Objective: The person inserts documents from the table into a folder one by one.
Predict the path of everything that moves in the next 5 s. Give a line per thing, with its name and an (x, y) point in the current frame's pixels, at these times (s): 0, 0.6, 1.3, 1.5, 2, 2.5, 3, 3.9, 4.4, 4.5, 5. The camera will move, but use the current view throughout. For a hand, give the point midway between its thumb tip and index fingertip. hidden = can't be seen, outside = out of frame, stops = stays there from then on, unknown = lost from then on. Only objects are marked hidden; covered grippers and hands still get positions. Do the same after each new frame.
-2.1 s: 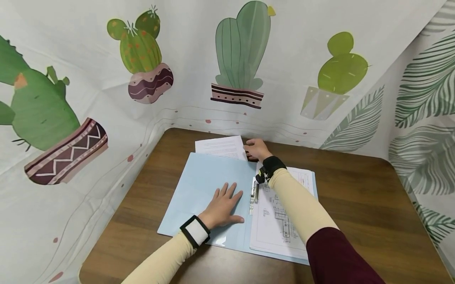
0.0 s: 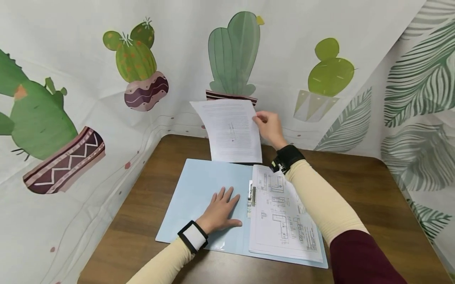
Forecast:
white printed sheet with red marks: (232, 131) (274, 130) (299, 177) (295, 190) (285, 202) (285, 204) stops
right hand: (250, 117) (297, 112) (318, 161) (314, 173) (305, 186) (304, 189) (305, 191) (296, 214) stops

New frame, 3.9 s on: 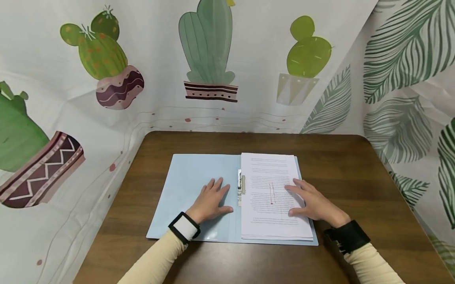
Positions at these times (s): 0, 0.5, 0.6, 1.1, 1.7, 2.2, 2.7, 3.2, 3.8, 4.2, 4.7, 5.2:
left hand: (228, 197) (235, 177) (237, 173) (239, 170) (237, 190) (237, 193) (239, 189) (239, 189) (237, 190) (231, 188) (162, 176) (159, 187)

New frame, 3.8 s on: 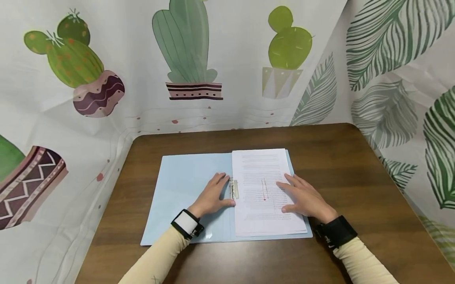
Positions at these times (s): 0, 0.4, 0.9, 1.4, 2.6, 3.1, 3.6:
light blue clip folder: (227, 195) (227, 195) (227, 195) (225, 196) (259, 189) (263, 193) (264, 194)
left hand: (229, 189) (223, 188) (151, 181) (149, 193) (244, 168) (256, 183) unknown
right hand: (275, 196) (275, 197) (275, 197) (275, 198) (279, 197) (284, 189) (282, 144)

